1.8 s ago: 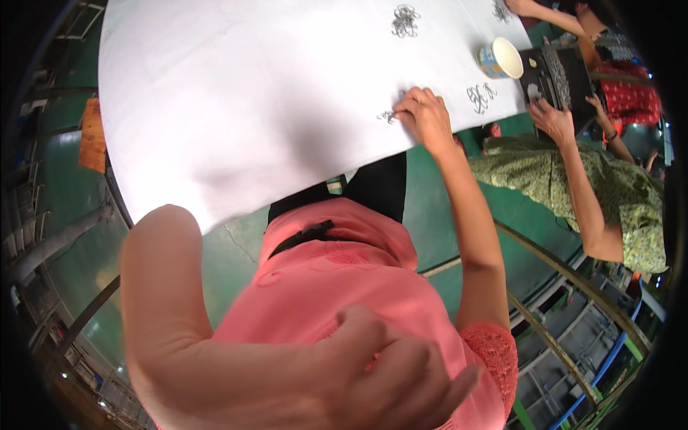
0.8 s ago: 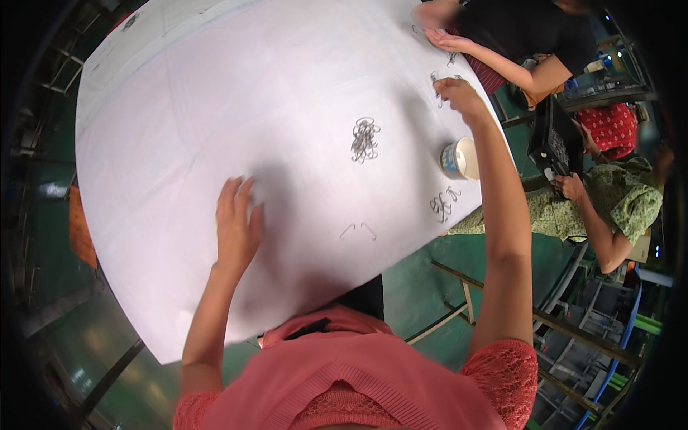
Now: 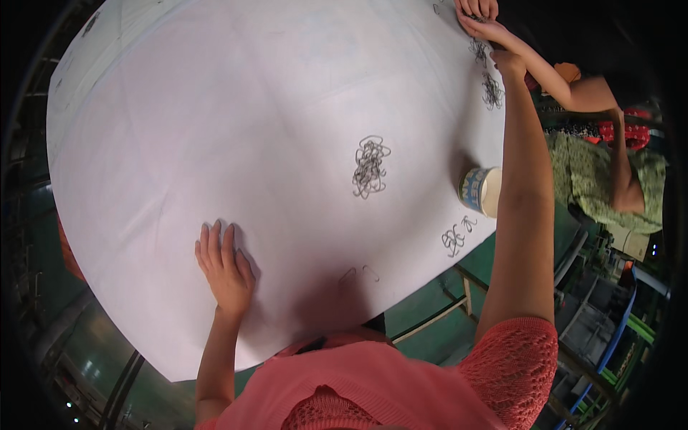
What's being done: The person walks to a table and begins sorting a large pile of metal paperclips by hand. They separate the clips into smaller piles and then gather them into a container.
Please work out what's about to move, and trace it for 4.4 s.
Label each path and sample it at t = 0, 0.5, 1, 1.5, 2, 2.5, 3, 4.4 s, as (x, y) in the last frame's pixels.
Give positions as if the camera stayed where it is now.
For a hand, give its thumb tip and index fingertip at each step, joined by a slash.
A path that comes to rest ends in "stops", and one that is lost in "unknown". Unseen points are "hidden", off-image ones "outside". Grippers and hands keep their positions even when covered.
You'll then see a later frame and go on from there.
small bunch of metal hooks: (359, 275) (359, 275) (336, 267) (372, 227) hidden hidden hidden hidden
large tangled bunch of metal hooks: (370, 167) (370, 167) (370, 167) (370, 167) (370, 167) (370, 167) (347, 180) (237, 171)
left hand: (235, 253)/(229, 227) (233, 234)/(228, 214) (235, 225)/(230, 205) (232, 233)/(227, 210) (233, 241)/(229, 214) (237, 237)/(232, 213) (239, 231)/(235, 209) (227, 153)/(247, 136)
right hand: (489, 51)/(494, 50) (377, 249)/(379, 244) (350, 245)/(348, 243) (370, 218)/(371, 217) (470, 44)/(477, 44) (362, 160)/(358, 121) (359, 176)/(349, 165) (246, 179)/(257, 162)

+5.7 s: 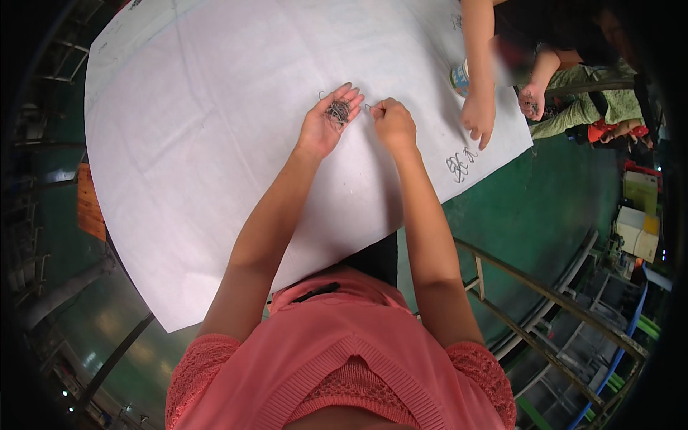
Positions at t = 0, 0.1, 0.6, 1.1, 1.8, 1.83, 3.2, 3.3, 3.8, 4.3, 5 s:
large tangled bunch of metal hooks: (338, 112) (342, 111) (375, 130) (381, 116) hidden hidden (479, 58) (479, 58) (479, 58) hidden hidden
left hand: (330, 92)/(351, 86) (332, 90)/(357, 86) (375, 103)/(398, 110) (381, 93)/(405, 97) (450, 22)/(443, 32) (457, 29)/(446, 35) (353, 58)/(351, 45) (355, 60)/(353, 47) (362, 58)/(359, 44) (356, 56)/(354, 43) (348, 62)/(347, 48)
right hand: (372, 109)/(376, 112) (363, 103)/(365, 106) (390, 108)/(378, 113) (411, 89)/(405, 86) (406, 148)/(407, 143) (405, 149)/(406, 144) (413, 75)/(416, 73) (415, 76)/(418, 74) (572, 135)/(573, 140) (559, 111)/(561, 106) (439, 20)/(457, 20)

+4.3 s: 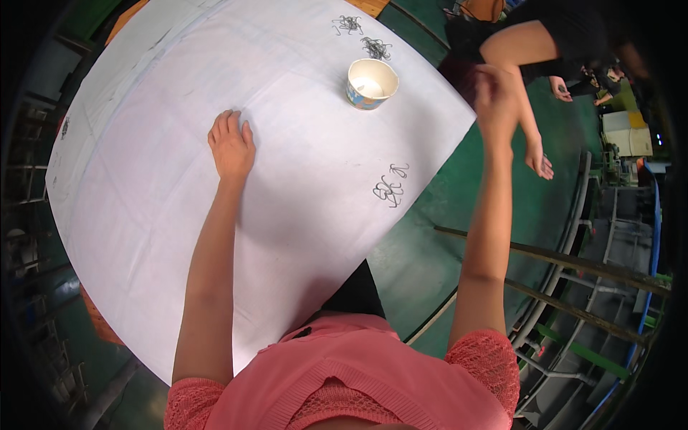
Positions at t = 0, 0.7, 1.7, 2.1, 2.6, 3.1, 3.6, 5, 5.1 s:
loose bunch of metal hooks: (347, 25) (343, 32) (247, 155) (240, 170) (231, 189) (223, 207) (216, 205) (224, 211) (224, 211)
dense bunch of metal hooks: (375, 47) (375, 47) (375, 47) (369, 50) (301, 83) (276, 190) (274, 177) (256, 179) (254, 178)
left hand: (245, 124)/(238, 113) (238, 136)/(233, 122) (224, 133)/(227, 122) (273, 155)/(279, 136) (234, 215)/(238, 195) (226, 235)/(224, 214) (215, 218)/(210, 203) (236, 173)/(253, 152) (235, 174)/(250, 153)
right hand: (484, 75)/(484, 68) (327, 31)/(348, 20) (378, 53)/(394, 42) (361, 59)/(370, 52) (292, 100)/(295, 87) (299, 153)/(293, 140) (283, 195)/(275, 162) (276, 165)/(273, 147) (283, 165)/(282, 148)

